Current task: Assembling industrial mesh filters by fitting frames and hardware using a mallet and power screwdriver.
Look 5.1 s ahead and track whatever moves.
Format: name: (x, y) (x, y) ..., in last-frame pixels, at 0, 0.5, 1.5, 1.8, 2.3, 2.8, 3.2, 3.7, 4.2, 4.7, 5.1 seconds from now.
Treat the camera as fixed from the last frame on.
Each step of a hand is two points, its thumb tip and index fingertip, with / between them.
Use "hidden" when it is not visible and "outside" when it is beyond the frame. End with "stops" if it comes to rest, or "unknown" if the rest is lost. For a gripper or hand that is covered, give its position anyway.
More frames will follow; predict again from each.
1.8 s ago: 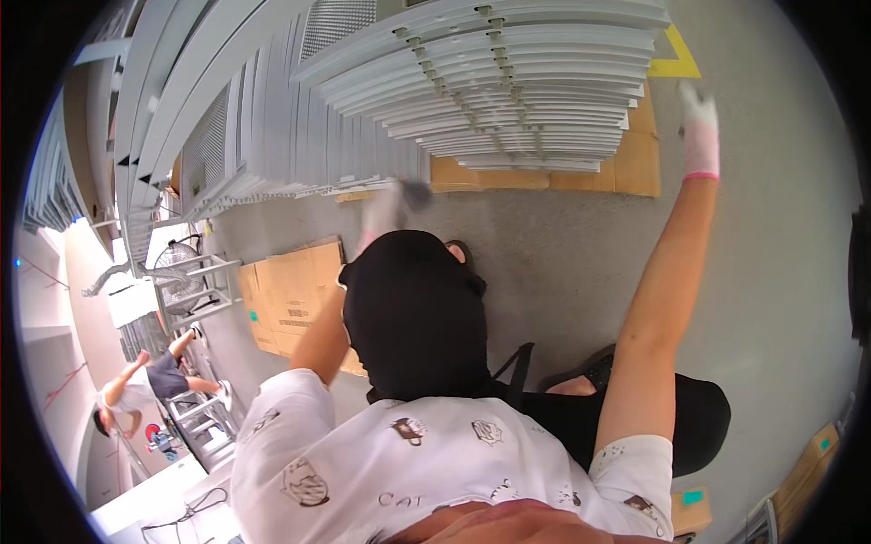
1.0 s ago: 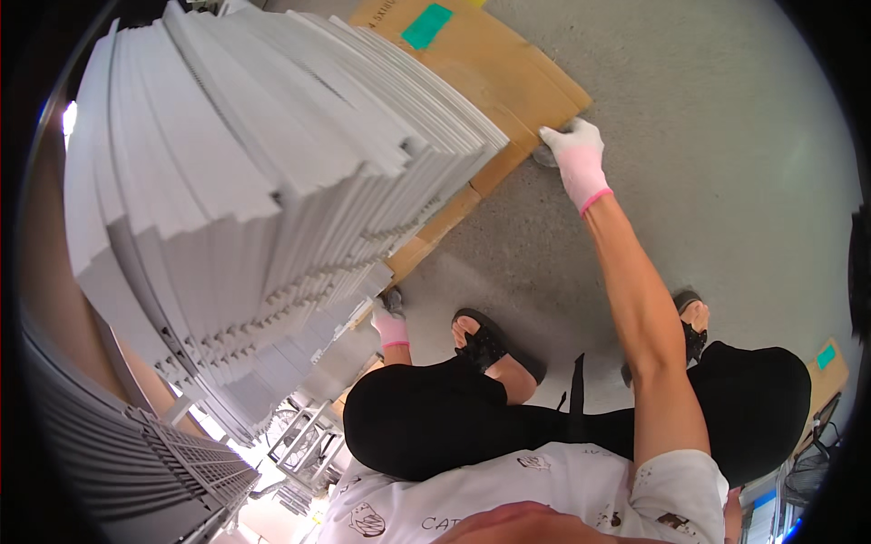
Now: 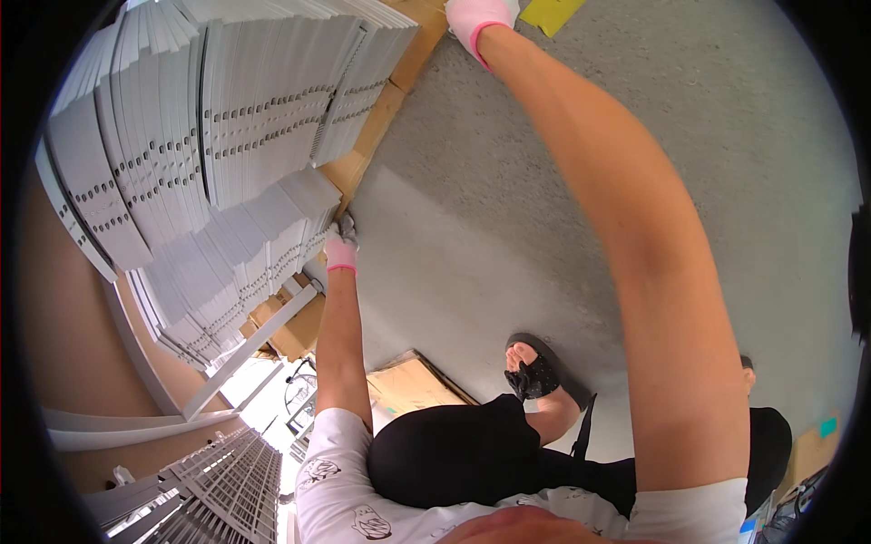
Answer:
cardboard mat with green tape: (395, 82) (381, 124) hidden hidden hidden (345, 126) (345, 126) (345, 126) hidden hidden hidden
stack of metal frame strips: (218, 122) (235, 130) hidden hidden hidden (268, 315) (268, 315) (268, 315) hidden hidden hidden
flattened cardboard box: (412, 386) (412, 386) (412, 386) (412, 386) (412, 386) (444, 398) (428, 421) (434, 389) (375, 424) stops
left hand: (331, 221)/(334, 215) (333, 212)/(336, 207) (443, 508)/(447, 499) outside (489, 543)/(484, 533) outside/(484, 540) outside/(487, 542) outside (528, 539)/(521, 531) (475, 517)/(483, 509) (484, 530)/(496, 526)
right hand: (461, 1)/(466, 2) (464, 15)/(474, 18) (677, 445)/(693, 403) outside/(558, 526) (495, 430)/(506, 414) (473, 362)/(486, 346) (511, 348)/(538, 313) (718, 184)/(724, 90) (597, 491)/(605, 477) (403, 526)/(406, 516) (363, 504)/(364, 491)

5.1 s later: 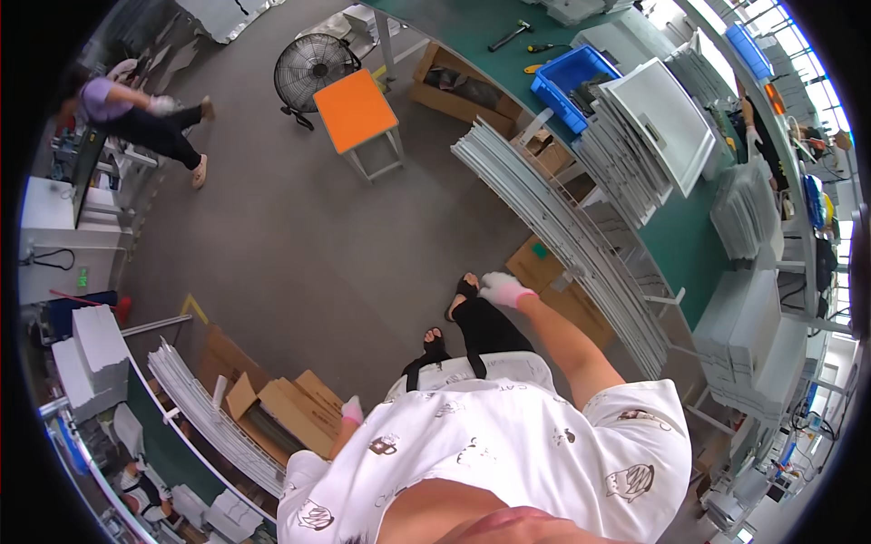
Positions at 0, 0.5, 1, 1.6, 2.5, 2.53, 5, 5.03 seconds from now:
orange-topped stool: (355, 112) (355, 112) (362, 100) (359, 91) (369, 135) (369, 138) (378, 167) (378, 167)
open cardboard box: (463, 90) (463, 90) (470, 92) (477, 94) (486, 117) (486, 117) hidden hidden
mallet: (510, 35) (510, 35) (510, 35) (510, 35) (510, 35) (510, 35) (526, 51) (528, 52)
left hand: (355, 390)/(356, 394) (342, 162)/(335, 158) (343, 109)/(332, 96) (344, 103)/(330, 95) (328, 116)/(310, 133) (333, 116)/(315, 133) (360, 123)/(358, 129) (361, 123)/(359, 129)
right hand: (479, 293)/(486, 287) (435, 130)/(438, 126) (472, 114)/(476, 100) (473, 108)/(478, 105) (400, 148)/(398, 157) (404, 150)/(404, 157) (506, 79)/(524, 72) (506, 78)/(524, 72)

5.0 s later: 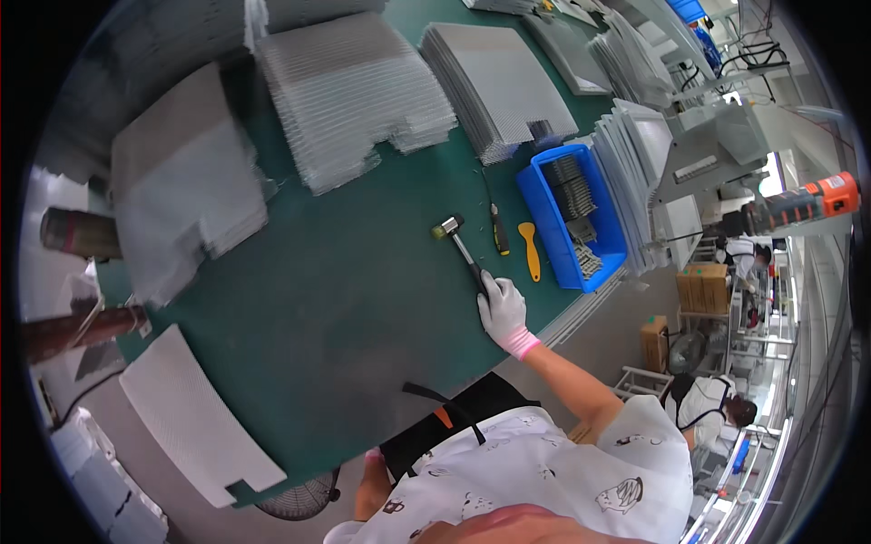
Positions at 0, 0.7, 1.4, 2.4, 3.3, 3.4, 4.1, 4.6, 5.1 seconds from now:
mallet: (465, 254) (481, 235) (511, 265) stops
black and yellow screwdriver: (498, 228) (496, 230) (513, 246) stops
notched metal mesh sheet: (195, 413) (195, 413) (195, 413) (193, 415) (365, 345) (391, 374) (367, 350) (386, 351) hidden
notched metal mesh sheet: (351, 75) (351, 75) (351, 75) (263, 77) (516, 239) (523, 268) (441, 301) (373, 340) (374, 325)
left hand: (371, 426)/(375, 428) (324, 437)/(323, 433) (213, 479)/(163, 457) (217, 477)/(171, 458) (357, 390)/(308, 385) (384, 393)/(345, 400) (356, 378)/(326, 362) (318, 406)/(298, 377) (336, 373)/(307, 353)
right hand: (482, 298)/(487, 272) (496, 271)/(499, 250) (304, 193)/(300, 167) (250, 142)/(205, 102) (551, 324)/(578, 298) (584, 364)/(588, 294) (549, 376)/(559, 319) (469, 356)/(461, 311) (452, 332)/(452, 304)

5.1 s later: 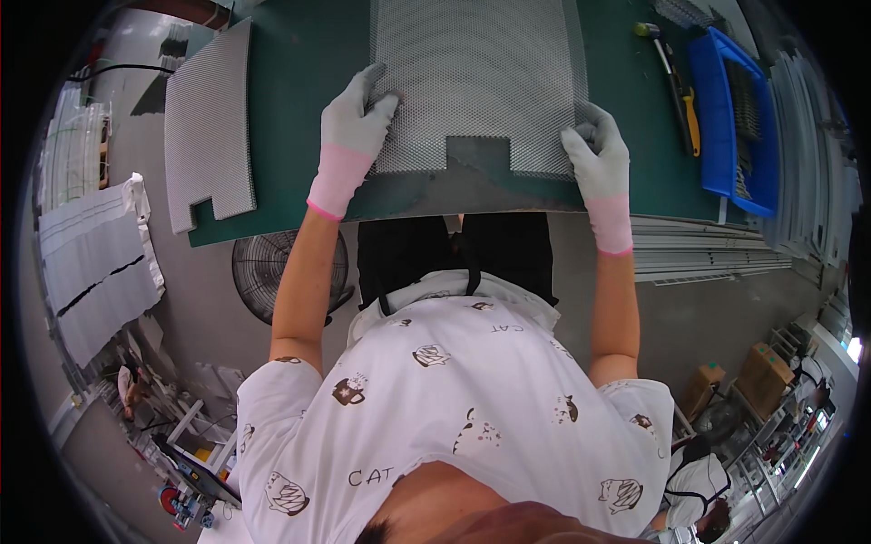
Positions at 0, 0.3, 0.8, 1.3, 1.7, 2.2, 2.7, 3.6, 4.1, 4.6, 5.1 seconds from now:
notched metal mesh sheet: (476, 75) (474, 64) (481, 56) (475, 61) (475, 61) (475, 61) hidden hidden hidden hidden hidden
notched metal mesh sheet: hidden hidden hidden outside outside hidden (466, 69) (465, 71) (457, 69) stops
left hand: (398, 94)/(379, 68) (395, 104)/(377, 77) (405, 93)/(385, 41) (420, 122)/(450, 86) (409, 124)/(432, 84) (421, 102)/(414, 69) (410, 101)/(375, 78) (415, 102)/(368, 72) (425, 104)/(443, 87) (429, 108)/(437, 93) (399, 108)/(391, 82)
right hand: (567, 131)/(579, 108) (556, 133)/(575, 108) (557, 137)/(570, 104) outside outside unknown

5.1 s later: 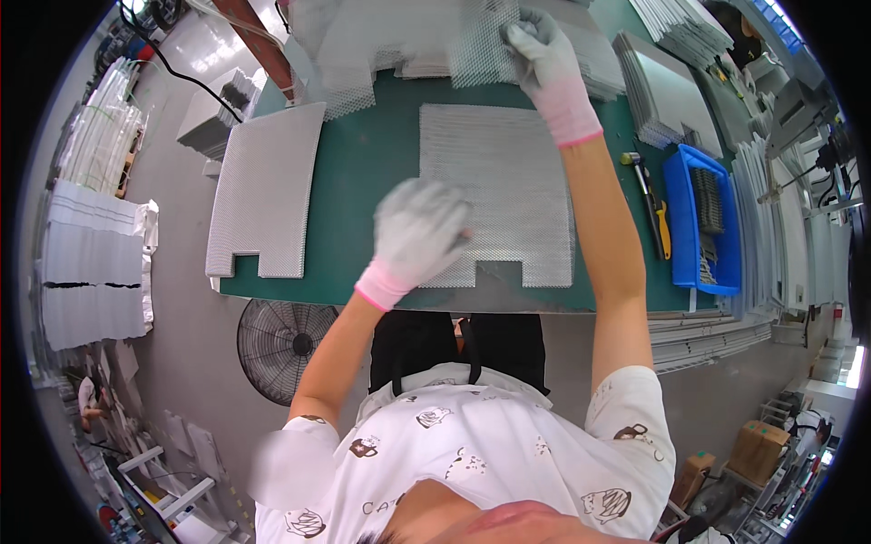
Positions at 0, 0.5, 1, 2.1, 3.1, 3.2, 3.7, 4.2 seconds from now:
notched metal mesh sheet: (401, 34) (399, 15) (406, 43) (496, 199) (516, 190) stops
notched metal mesh sheet: (674, 92) (674, 92) (674, 92) hidden (677, 95) (674, 89) (687, 85) (606, 158)
left hand: (448, 222)/(447, 200) (328, 39)/(328, 39) (307, 54)/(327, 49) (436, 222)/(417, 192) (444, 221)/(460, 210) (440, 219)/(456, 208) (452, 206)/(458, 199) (509, 175)/(495, 149)
right hand: (510, 26)/(509, 11) (441, 16)/(461, 2) (520, 26)/(520, 10) (559, 245)/(571, 223) (645, 109)/(673, 114) (646, 105)/(672, 109) (705, 66)/(722, 81) (502, 248)/(587, 211)

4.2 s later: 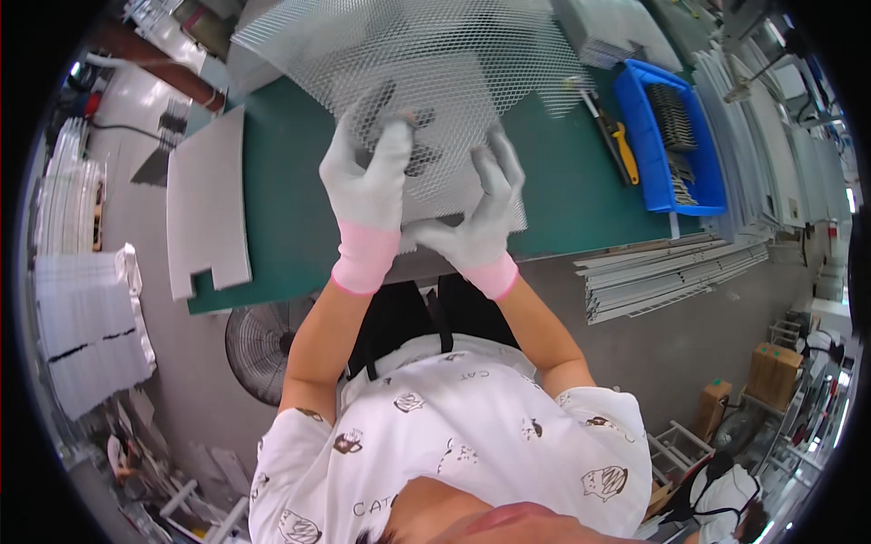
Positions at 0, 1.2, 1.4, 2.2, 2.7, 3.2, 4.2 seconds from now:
notched metal mesh sheet: (415, 61) (414, 156) (415, 154) (435, 134) (426, 145) (439, 187) (431, 206)
gray-green plastic handle: hidden hidden hidden hidden hidden (545, 275) (478, 294)
left hand: (396, 127)/(383, 104) (367, 202)/(334, 174) (368, 203)/(334, 177) (414, 225)/(410, 174) (377, 222)/(399, 180) (412, 264)/(420, 218) (420, 291)/(420, 282)
right hand: (416, 207)/(501, 142) (504, 190)/(514, 166) (500, 190)/(514, 165) (436, 254)/(428, 194) (689, 132)/(682, 121) (550, 280)/(551, 260) (480, 295)/(478, 292)

